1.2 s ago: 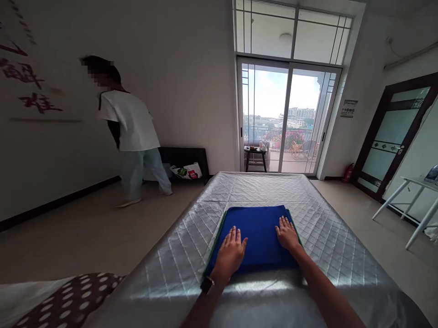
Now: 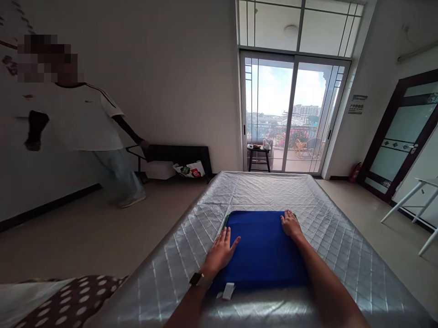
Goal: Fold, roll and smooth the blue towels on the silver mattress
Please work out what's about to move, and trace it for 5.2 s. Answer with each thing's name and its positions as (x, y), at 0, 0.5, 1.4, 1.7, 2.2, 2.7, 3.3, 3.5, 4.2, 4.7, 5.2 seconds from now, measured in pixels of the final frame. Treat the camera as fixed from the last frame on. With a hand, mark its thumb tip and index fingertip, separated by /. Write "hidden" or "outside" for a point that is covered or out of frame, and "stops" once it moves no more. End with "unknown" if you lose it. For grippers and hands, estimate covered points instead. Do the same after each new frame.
left hand: (237, 237)/(227, 228) (273, 221)/(272, 214) (267, 221)/(265, 213) (245, 215)/(239, 211) (243, 215)/(236, 211) (248, 210)/(238, 207) (267, 222)/(262, 214) (248, 219)/(239, 213) (245, 219)/(237, 213) (283, 234)/(282, 222) (240, 231)/(231, 223)
right hand: (281, 216)/(284, 209) (281, 216)/(284, 210) (281, 216)/(284, 210) (280, 215)/(284, 210) (282, 216)/(285, 209) (281, 218)/(284, 211) (282, 219)/(285, 212) (281, 219)/(285, 212) (283, 226)/(287, 217) stops

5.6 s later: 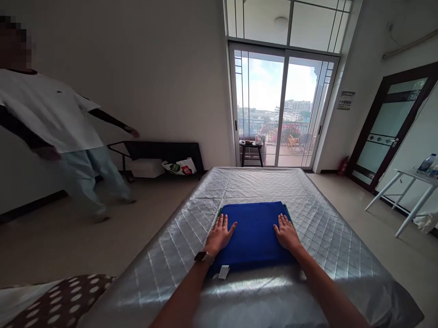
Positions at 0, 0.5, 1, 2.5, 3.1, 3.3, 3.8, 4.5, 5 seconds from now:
left hand: (234, 223)/(225, 215) (281, 232)/(278, 217) (236, 237)/(226, 225) (235, 253)/(226, 238) (282, 247)/(278, 233) (278, 253)/(274, 237) (274, 267)/(270, 246) (270, 226)/(268, 218) (233, 225)/(224, 218)
right hand: (274, 225)/(278, 215) (274, 226)/(278, 216) (275, 225)/(279, 215) (278, 239)/(282, 227) (280, 244)/(282, 231) (278, 244)/(283, 231) (276, 226)/(280, 216) (275, 223)/(279, 214) (273, 213)/(276, 206)

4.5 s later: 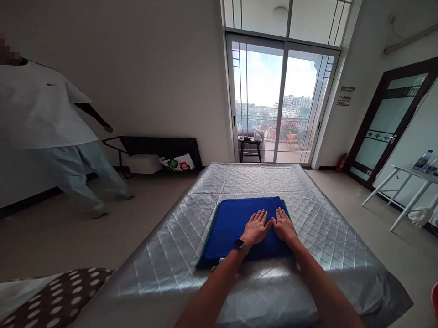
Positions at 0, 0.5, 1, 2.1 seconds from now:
left hand: (268, 219)/(266, 212) (231, 218)/(223, 212) (246, 210)/(244, 203) unknown
right hand: (272, 217)/(277, 208) (271, 207)/(274, 200) (269, 203)/(273, 197) (275, 239)/(270, 233)

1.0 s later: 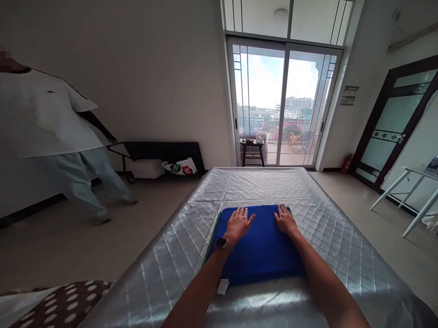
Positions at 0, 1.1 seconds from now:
right hand: (274, 212)/(278, 204) (283, 255)/(276, 247)

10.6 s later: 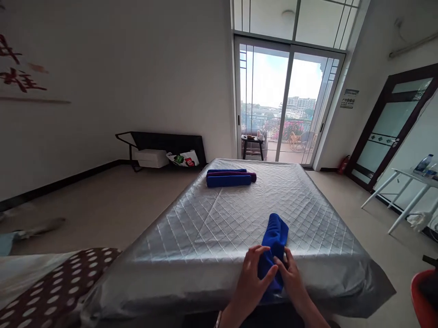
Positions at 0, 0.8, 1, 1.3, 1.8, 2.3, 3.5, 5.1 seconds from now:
blue towel: (274, 248) (267, 249) (269, 249) (265, 251) (263, 247) (262, 245) (265, 248) (247, 205)
left hand: (275, 266)/(270, 249) (255, 259)/(257, 248) (267, 282)/(264, 265) (256, 264)/(254, 264) (256, 264)/(256, 270) (256, 265)/(252, 271) (256, 281)/(264, 269) (177, 162)/(178, 162)
right hand: (276, 256)/(276, 246) (272, 262)/(272, 253) (270, 264)/(268, 259) (269, 268)/(265, 254) (258, 287)/(264, 254) (268, 270)/(269, 253) (272, 265)/(275, 253) (326, 176)/(322, 180)

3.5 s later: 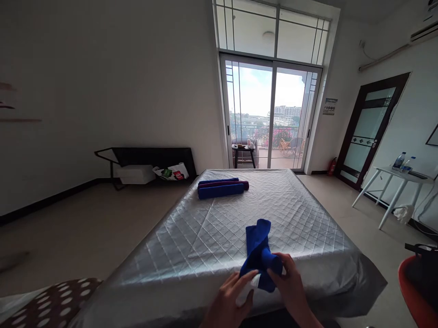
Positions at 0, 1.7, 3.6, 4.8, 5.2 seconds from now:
blue towel: (260, 253) (239, 212) (253, 223) stops
left hand: (252, 286)/(259, 274) (167, 176)/(168, 176) (177, 234)/(178, 239) (205, 209)/(205, 204) (206, 208)/(206, 204)
right hand: (268, 268)/(270, 256) (310, 178)/(308, 182) (291, 166)/(298, 156) (285, 170)/(292, 162) (283, 190)/(282, 190)

